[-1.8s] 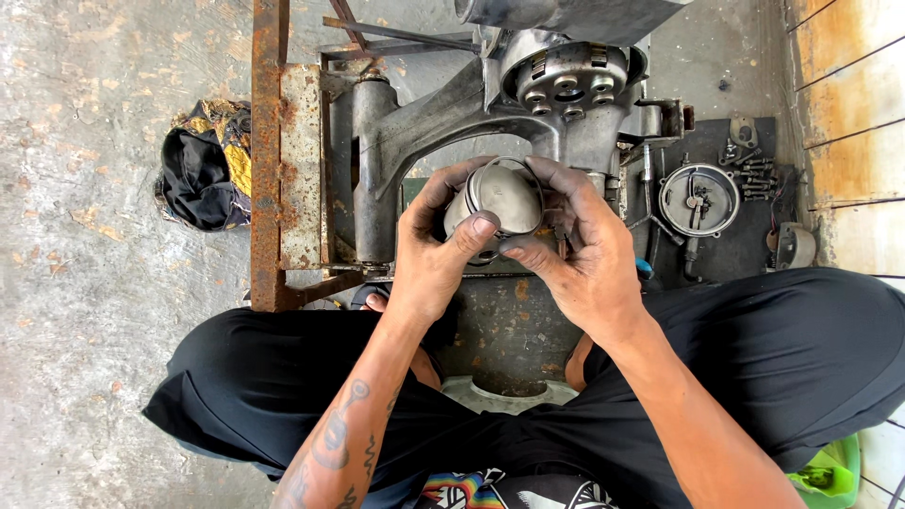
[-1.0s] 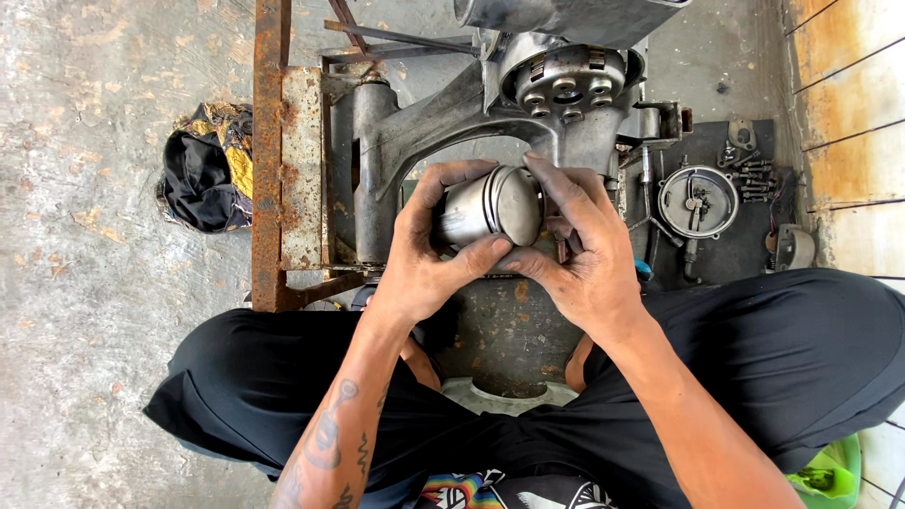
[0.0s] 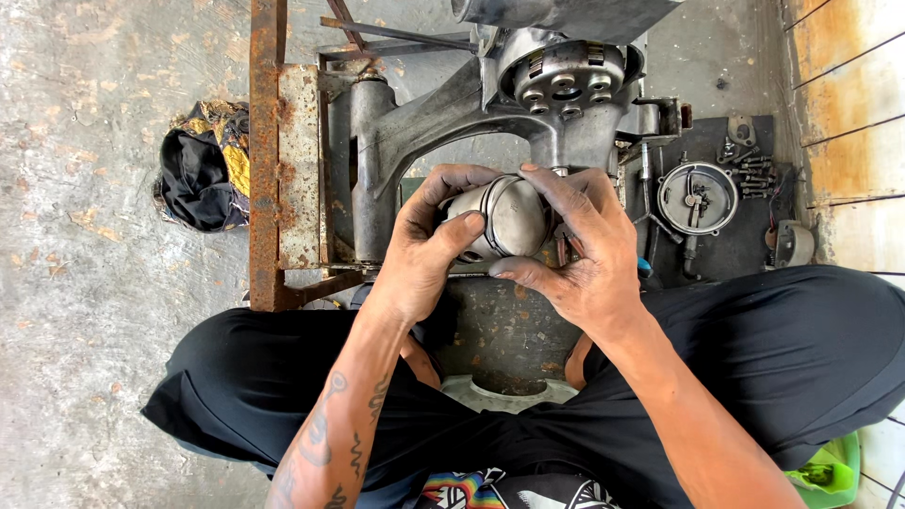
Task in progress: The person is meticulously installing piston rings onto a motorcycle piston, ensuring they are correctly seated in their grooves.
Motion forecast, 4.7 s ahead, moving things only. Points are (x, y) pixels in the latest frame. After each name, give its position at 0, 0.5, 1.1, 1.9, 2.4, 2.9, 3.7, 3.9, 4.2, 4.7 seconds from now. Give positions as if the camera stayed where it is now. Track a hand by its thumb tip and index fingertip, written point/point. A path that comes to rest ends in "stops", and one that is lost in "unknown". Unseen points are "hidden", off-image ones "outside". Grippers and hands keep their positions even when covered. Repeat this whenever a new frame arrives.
silver metal piston: (498, 218) (491, 234) (490, 238) (481, 227) (491, 210) (494, 221) (526, 237) (531, 241) (522, 243) (494, 212)
thin metal piston ring: (518, 215) (514, 221) (512, 228) (503, 208) (516, 190) (539, 156) (582, 150) (579, 148) (578, 150) (505, 190)
left hand: (478, 217)/(494, 186) (474, 219)/(505, 179) (477, 224)/(498, 185) (472, 206)/(486, 181) (502, 227)/(495, 153) (501, 224)/(504, 168) (556, 260)/(541, 197) (543, 232)/(544, 194) (536, 229)/(536, 197) (479, 194)/(486, 162)
right hand: (498, 274)/(532, 172) (504, 282)/(519, 176) (501, 283)/(508, 183) (511, 244)/(517, 168) (528, 224)/(531, 172) (554, 205)/(543, 155) (590, 185)/(580, 147) (592, 181)/(585, 144) (581, 188)/(597, 145) (504, 235)/(573, 131)

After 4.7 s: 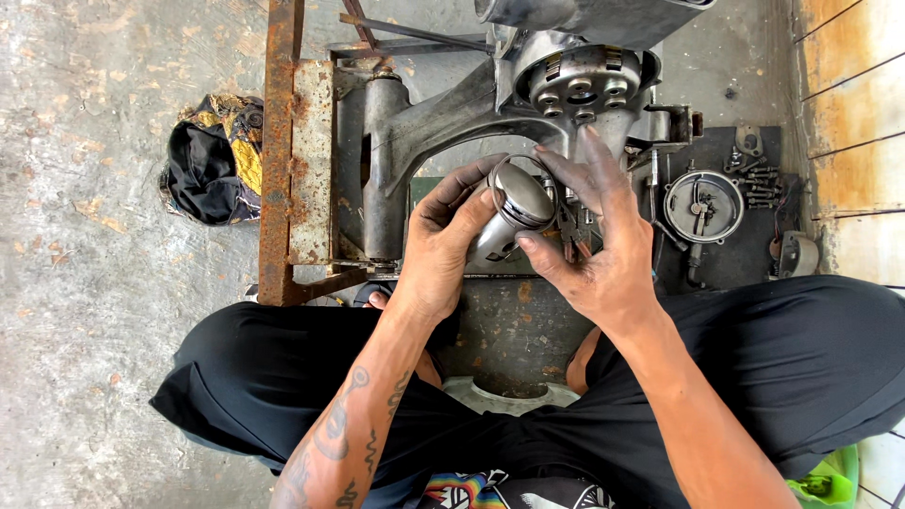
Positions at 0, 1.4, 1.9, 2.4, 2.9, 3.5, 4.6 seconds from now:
silver metal piston: (509, 212) (508, 203) (521, 204) (529, 211) (544, 229) (544, 236) (574, 213)
thin metal piston ring: (522, 191) (519, 186) (536, 197) (545, 209) (564, 227) (563, 235) (582, 209)
left hand: (495, 194)/(502, 162) (494, 193)/(495, 158) (523, 210)/(505, 165) (539, 232)/(523, 177) (560, 248)/(551, 195) (554, 243)/(552, 202) (561, 259)/(570, 175)
right hand: (519, 235)/(594, 134) (543, 220)/(554, 155) (567, 207)/(546, 178) (572, 197)/(561, 183) (596, 198)/(562, 171) (582, 200)/(549, 176) (610, 186)/(593, 170)

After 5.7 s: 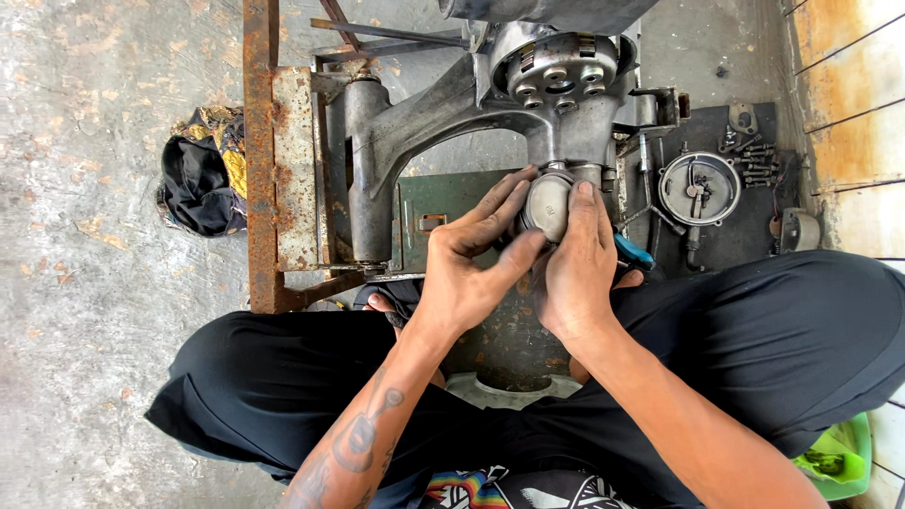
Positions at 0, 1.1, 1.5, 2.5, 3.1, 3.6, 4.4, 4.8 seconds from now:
silver metal piston: (544, 209) (543, 211) (531, 214) (506, 204) (504, 198) (515, 207) (499, 201) (490, 200)
thin metal piston ring: (550, 205) (549, 206) (538, 202) (507, 183) (506, 176) (516, 187) (500, 187) (491, 189)
left hand: (537, 232)/(529, 183) (530, 231)/(528, 178) (531, 213)/(524, 166) (484, 195)/(491, 163) (479, 193)/(484, 154) (484, 196)/(490, 161) (463, 184)/(476, 155) (451, 181)/(465, 152)
right hand: (581, 185)/(575, 168) (574, 178)/(565, 170) (565, 170)/(554, 175) (522, 191)/(511, 141) (547, 174)/(517, 123) (566, 183)/(533, 138) (500, 228)/(511, 136) (493, 237)/(502, 132)

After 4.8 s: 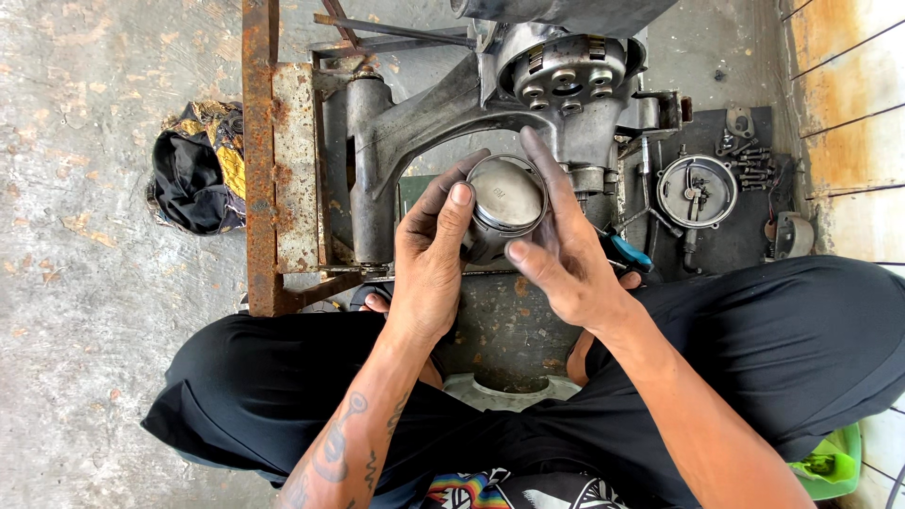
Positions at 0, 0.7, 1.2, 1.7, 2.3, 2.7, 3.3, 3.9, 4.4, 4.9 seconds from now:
silver metal piston: (503, 204) (515, 222) (503, 205) (506, 193) (502, 193) (498, 194) (495, 192) (496, 190) (487, 195) (491, 243)
thin metal piston ring: (505, 192) (515, 221) (505, 199) (515, 180) (506, 180) (501, 183) (495, 186) (496, 186) (487, 194) (491, 240)
left hand: (464, 184)/(477, 154) (490, 212)/(498, 180) (466, 191)/(478, 156) (503, 217)/(485, 147) (485, 194)/(483, 140) (482, 191)/(479, 145) (460, 190)/(468, 148) (457, 186)/(471, 142) (447, 197)/(455, 153) (458, 246)/(455, 205)
right hand: (509, 242)/(517, 135) (548, 215)/(526, 167) (561, 203)/(536, 142) (540, 209)/(534, 138) (511, 207)/(516, 146) (502, 214)/(521, 139) (501, 223)/(530, 142) (504, 230)/(543, 139) (491, 238)/(510, 140) (524, 245)/(507, 190)

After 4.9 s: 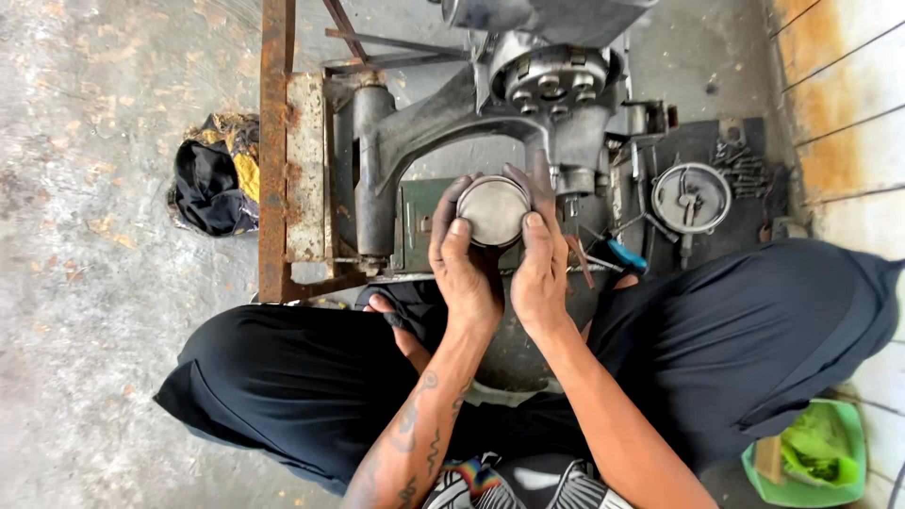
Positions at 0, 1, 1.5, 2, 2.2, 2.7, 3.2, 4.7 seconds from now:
silver metal piston: (493, 213) (523, 229) (525, 234) (530, 240) (529, 235) (526, 224) (547, 219) (531, 239)
thin metal piston ring: (493, 211) (523, 227) (525, 233) (530, 239) (529, 235) (526, 222) (548, 217) (531, 238)
left hand: (462, 217)/(461, 179) (492, 228)/(494, 200) (501, 226)/(512, 202) (512, 222)/(532, 205) (506, 218)/(526, 201) (497, 217)/(510, 193) (521, 210)/(537, 171) (506, 208)/(537, 207)
right hand: (524, 213)/(509, 161) (553, 216)/(528, 191) (556, 211)/(525, 193) (554, 215)/(530, 203) (550, 203)/(530, 197) (561, 211)/(521, 188) (579, 209)/(548, 183) (563, 223)/(539, 193)

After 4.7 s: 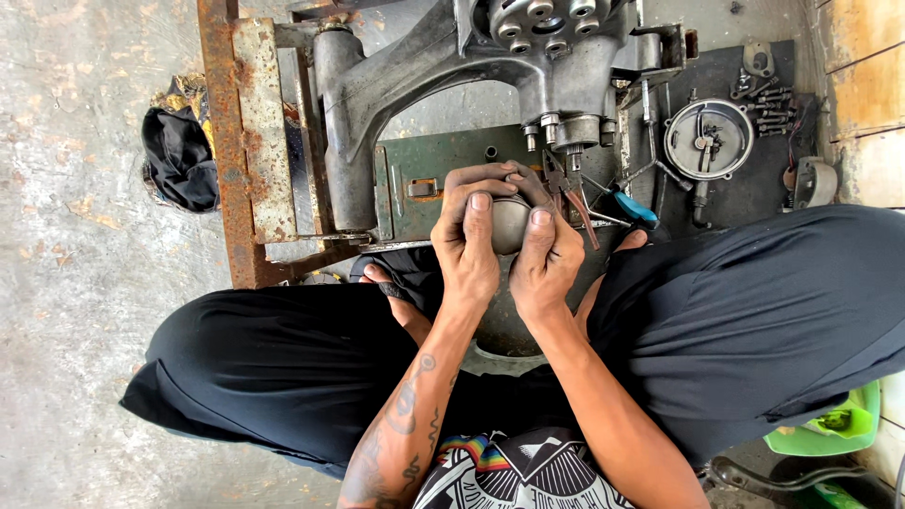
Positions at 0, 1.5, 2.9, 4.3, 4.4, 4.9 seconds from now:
silver metal piston: (508, 225) (511, 231) (514, 222) (479, 212) (483, 211) (502, 227)
thin metal piston ring: (508, 223) hidden (532, 198) (484, 175) (487, 174) (504, 191)
left hand: (476, 194)/(512, 189) (514, 207)/(526, 203) (503, 204)/(518, 169) (449, 191)/(447, 170) (449, 193)/(448, 167) (501, 206)/(500, 154)
right hand: (543, 205)/(515, 171) (534, 209)/(518, 187) (552, 181)/(534, 190) (516, 209)/(531, 189) (519, 207)/(533, 183) (546, 195)/(542, 182)

